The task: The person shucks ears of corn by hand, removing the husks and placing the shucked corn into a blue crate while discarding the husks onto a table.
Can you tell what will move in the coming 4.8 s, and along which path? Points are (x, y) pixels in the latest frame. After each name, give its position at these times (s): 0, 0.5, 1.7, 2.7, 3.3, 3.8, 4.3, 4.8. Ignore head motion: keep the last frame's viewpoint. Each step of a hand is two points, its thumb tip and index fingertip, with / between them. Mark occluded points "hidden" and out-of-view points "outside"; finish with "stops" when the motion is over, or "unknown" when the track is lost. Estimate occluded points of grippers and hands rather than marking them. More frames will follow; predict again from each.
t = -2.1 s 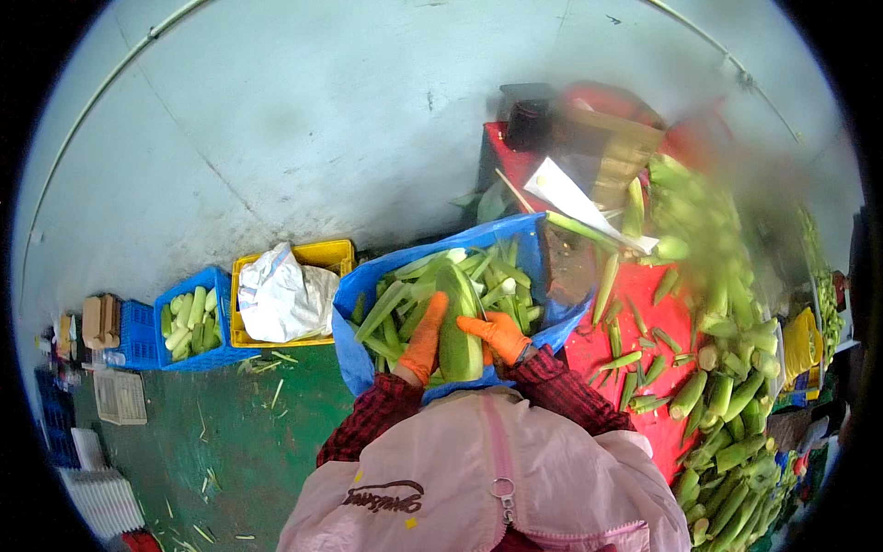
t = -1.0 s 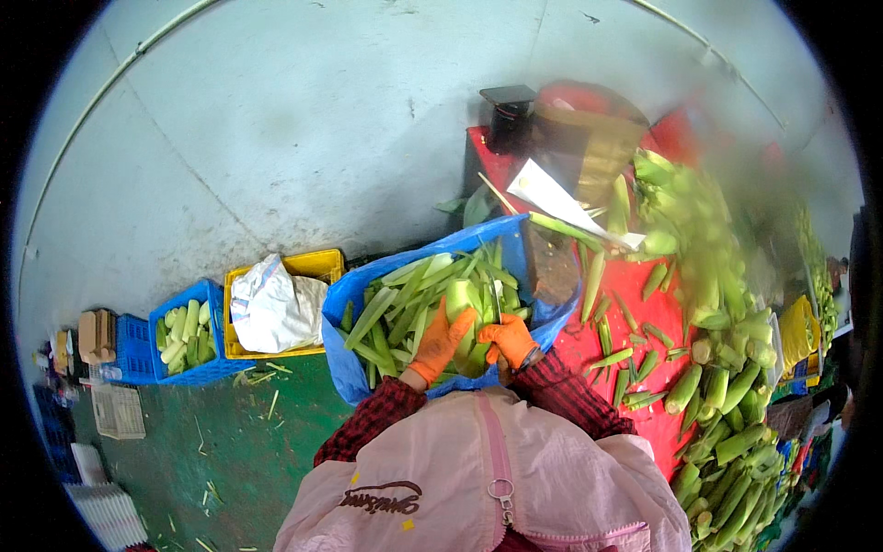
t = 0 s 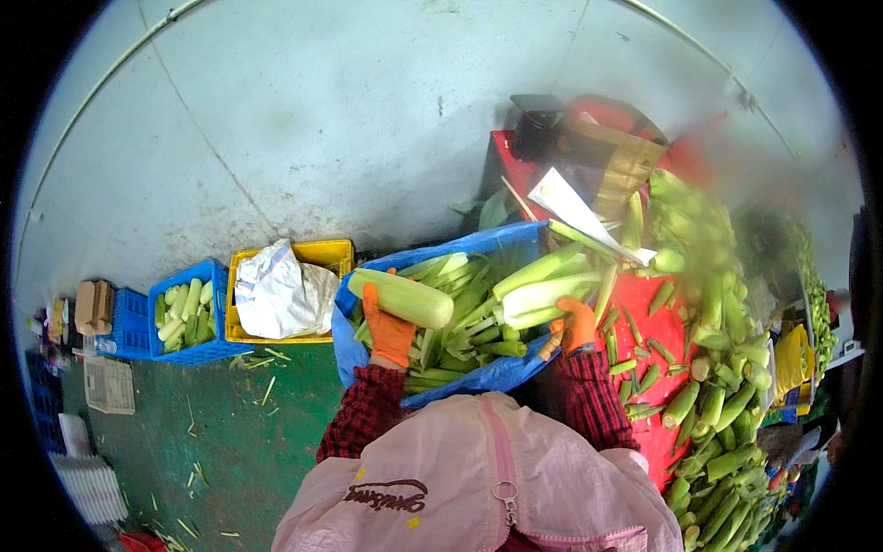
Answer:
ear of corn: (403, 298) (457, 326) (490, 317) hidden hidden hidden hidden hidden
ear of corn: (682, 404) (682, 404) (682, 404) (682, 404) (674, 386) (519, 326) (484, 329) (466, 337)
small knife with wooden handle: (557, 331) hidden (508, 289) hidden (663, 416) (566, 359) (489, 344) (491, 346)
left hand: (365, 287)/(395, 273) (449, 307)/(461, 290) (497, 342)/(493, 302) (512, 356)/(522, 339) (527, 335)/(530, 325) (503, 295)/(529, 304) (469, 298)/(499, 300) (444, 306)/(476, 309)
right hand: (563, 298)/(555, 302) (464, 315)/(468, 312) (481, 329)/(488, 308) (658, 463)/(654, 466) (678, 397)/(665, 392) (552, 371)/(538, 356) (510, 345)/(497, 291) (479, 358)/(479, 308)

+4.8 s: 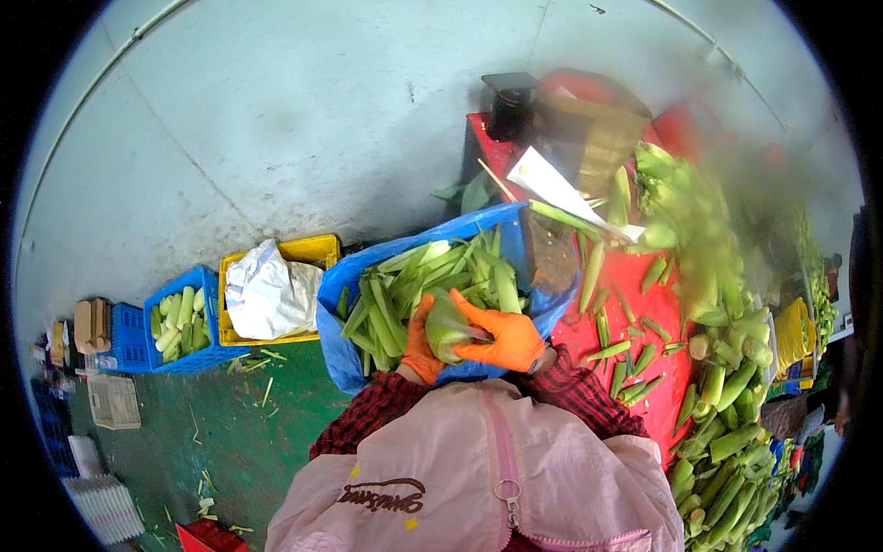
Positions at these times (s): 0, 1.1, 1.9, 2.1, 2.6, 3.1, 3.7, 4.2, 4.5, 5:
ear of corn: (447, 327) (455, 323) (451, 330) (432, 311) (393, 343) (391, 329) (379, 329) (416, 319) (410, 310) (402, 277)
small knife with wooden handle: (472, 335) (485, 298) hidden hidden hidden hidden hidden (461, 268) (499, 285) (484, 278)
left hand: (425, 297)/(458, 297) (446, 299)/(448, 287) (453, 313)/(441, 293) (440, 301)/(403, 286) (385, 321)/(384, 309) (384, 313)/(380, 303) (346, 307)/(363, 283) (392, 295)/(405, 276) (378, 276)/(410, 263) (423, 279)/(408, 251)
right hand: (460, 349)/(456, 297) (459, 316)/(464, 311) (487, 312)/(485, 312) (466, 297)/(466, 300) (419, 318)/(425, 320) (448, 304)/(456, 309) (417, 310)/(416, 278) (437, 293)/(440, 297) (490, 282)/(489, 288) (462, 289)/(474, 263)

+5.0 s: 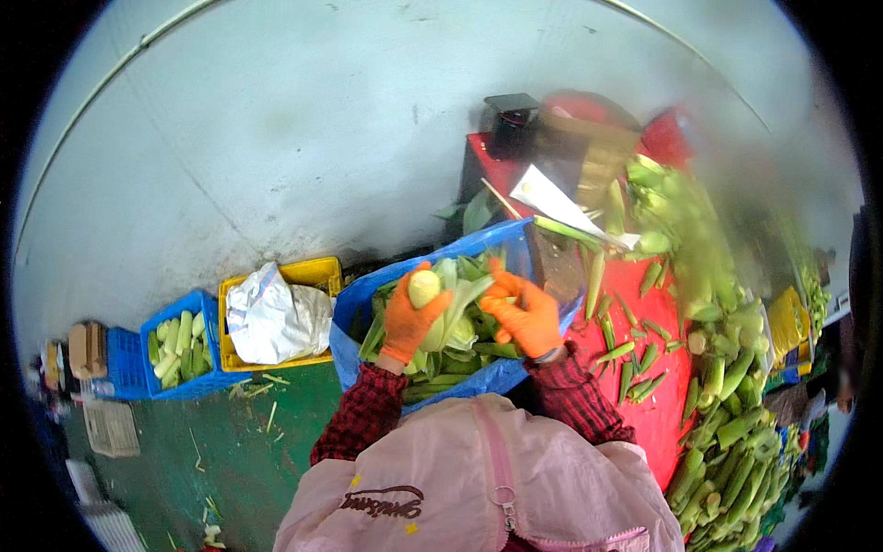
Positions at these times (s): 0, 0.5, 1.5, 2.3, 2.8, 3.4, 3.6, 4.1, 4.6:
ear of corn: (425, 293) (485, 297) (602, 461) hidden hidden hidden hidden hidden hidden
small knife with wooden handle: (505, 290) (566, 259) (670, 464) (547, 424) (480, 395) (571, 376) (586, 381) (617, 393) (640, 401)
large blue sack of husks: (448, 315) (448, 315) (448, 315) (448, 315) (447, 324) (462, 305) (461, 316) (451, 317) (464, 303)
left hand: (444, 294)/(425, 268) (467, 332)/(455, 272) (458, 356)/(461, 305) (452, 361)/(467, 315) (339, 327)/(325, 321) (337, 270)/(342, 265) (338, 297)/(341, 298) (344, 285)/(332, 272) (597, 307)/(600, 269)
right hand: (486, 302)/(494, 276) (523, 268)/(518, 259) (646, 457)/(641, 449) (520, 422)/(536, 398) (493, 405)/(497, 389) (549, 378)/(545, 387) (517, 381)/(514, 394) (521, 385)/(521, 387) (637, 398)/(642, 408)

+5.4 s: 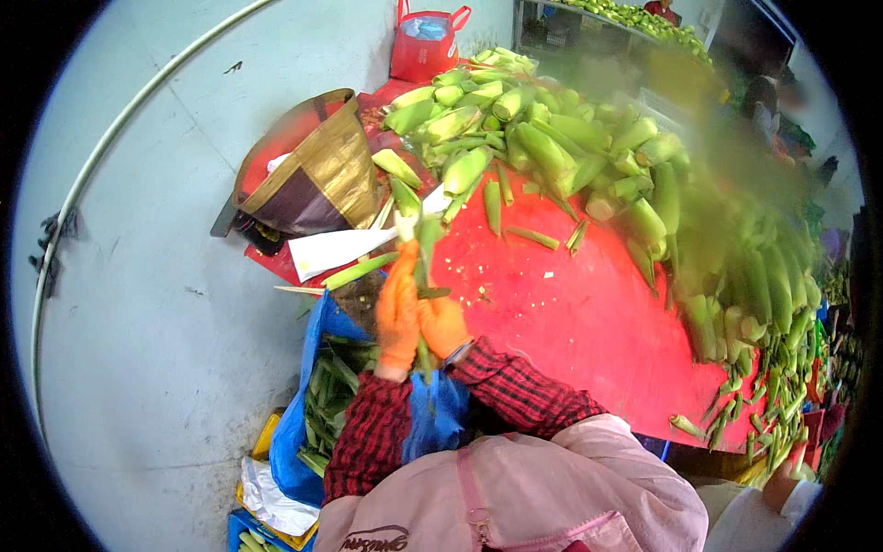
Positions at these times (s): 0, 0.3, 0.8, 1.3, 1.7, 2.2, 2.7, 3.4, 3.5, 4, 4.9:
small knife with wooden handle: hidden hidden (479, 294) hidden hidden hidden hidden (637, 260) (600, 263) hidden hidden
bunch of loose green husks: (419, 269) (339, 365) hidden hidden hidden hidden hidden hidden hidden hidden hidden
bunch of pale and green husks: (399, 177) (399, 177) (399, 177) (399, 177) (390, 164) (500, 166) (573, 244) (573, 244) (573, 244) (505, 243) hidden
rolled green husk piece: (531, 237) (531, 237) (531, 237) (531, 237) (531, 237) (531, 237) (531, 237) (531, 237) (531, 237) (531, 237) (539, 338)
left hand: (407, 282)/(409, 253) (335, 383)/(332, 363) (363, 322)/(358, 303) (393, 282)/(380, 265) (388, 278)/(383, 270) (396, 268)/(393, 256) (454, 264)/(445, 254) (463, 281)/(435, 257) (473, 282)/(443, 256) (466, 269)/(455, 249) (396, 360)/(387, 336)
right hand: (415, 302)/(417, 278) (358, 395)/(365, 360) (459, 305)/(452, 300) (395, 213)/(407, 207) (393, 193)/(405, 190) (510, 209)/(504, 194) (579, 260)/(589, 251) (630, 269)/(638, 262) (607, 275)/(617, 259) (459, 281)/(457, 272) (553, 334)/(565, 329)

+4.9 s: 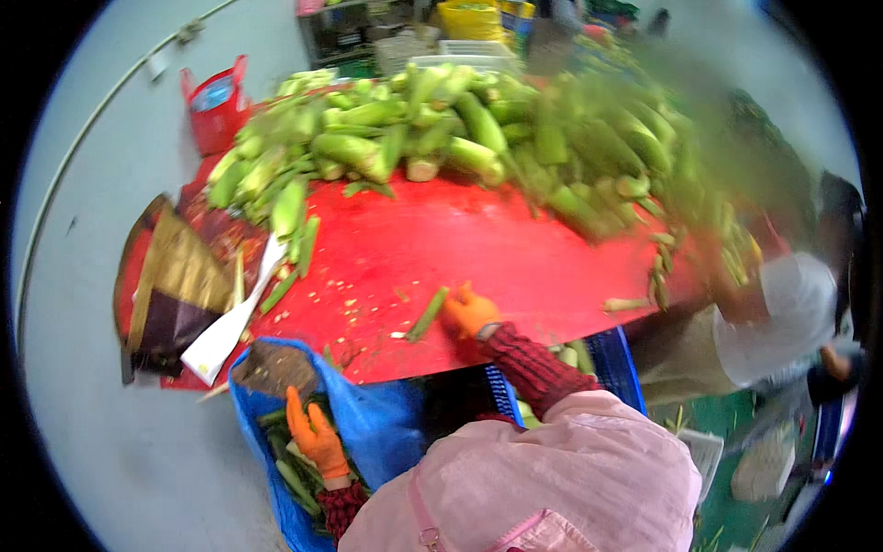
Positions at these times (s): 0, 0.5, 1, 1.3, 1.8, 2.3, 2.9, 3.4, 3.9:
ear of corn: (475, 159) (475, 159) (475, 159) (475, 159) (475, 159) (475, 159) (447, 209) (303, 402) (314, 483)
small knife with wooden handle: hidden hidden (386, 289) (362, 319) (311, 388) hidden hidden (325, 366) (334, 478)
rolled green husk piece: (429, 313) (347, 321) (359, 337) (292, 334) hidden hidden hidden hidden hidden
left hand: (314, 406)/(295, 390) (395, 334)/(383, 304) (348, 326)/(325, 309) (299, 354)/(276, 335) (282, 473)/(271, 462) (275, 420)/(270, 408) (296, 386)/(294, 374) (273, 408)/(287, 371) (291, 490)/(289, 464)
right hand: (436, 303)/(448, 292) (627, 293)/(642, 309) (404, 299)/(416, 268) (299, 357)/(292, 324) (308, 414)/(301, 412) (464, 192)/(468, 186) (447, 219)/(458, 236) (340, 376)/(329, 374) (330, 453)/(277, 467)

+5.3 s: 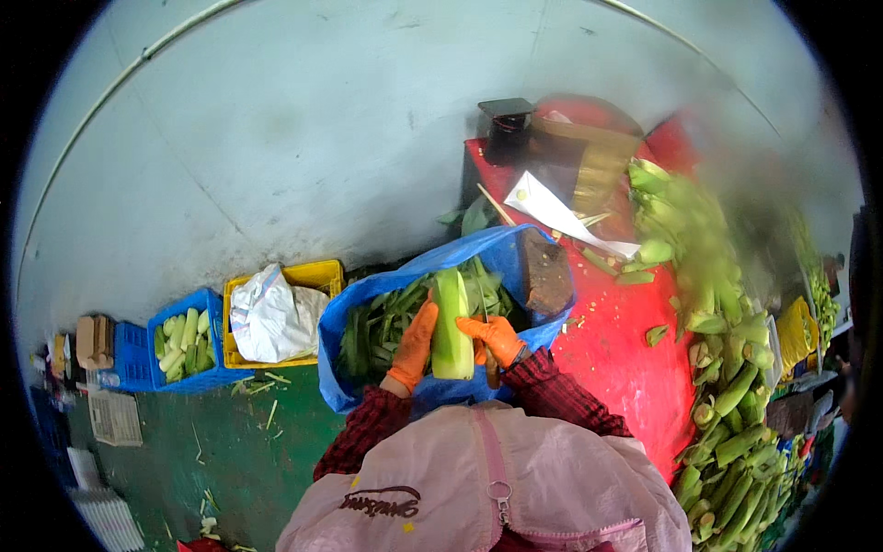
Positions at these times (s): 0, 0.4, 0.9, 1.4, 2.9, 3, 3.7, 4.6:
ear of corn: (451, 326) (463, 331) (459, 328) (461, 327) (473, 315) (483, 317) hidden hidden
small knife with wooden handle: (486, 320) (494, 322) (492, 320) (503, 318) (478, 288) (494, 297) hidden hidden
left hand: (433, 311)/(445, 300) (462, 313)/(466, 302) (455, 312)/(454, 297) (453, 317)/(454, 303) (480, 336)/(476, 302) (486, 340)/(485, 305) (519, 354)/(529, 343) (511, 330)/(507, 319)
right hand: (459, 323)/(458, 336) (479, 331)/(477, 330) (470, 329)/(477, 329) (479, 322)/(477, 330) (472, 325)/(482, 290) (477, 322)/(483, 292) (595, 490)/(586, 486) (723, 394)/(730, 407)

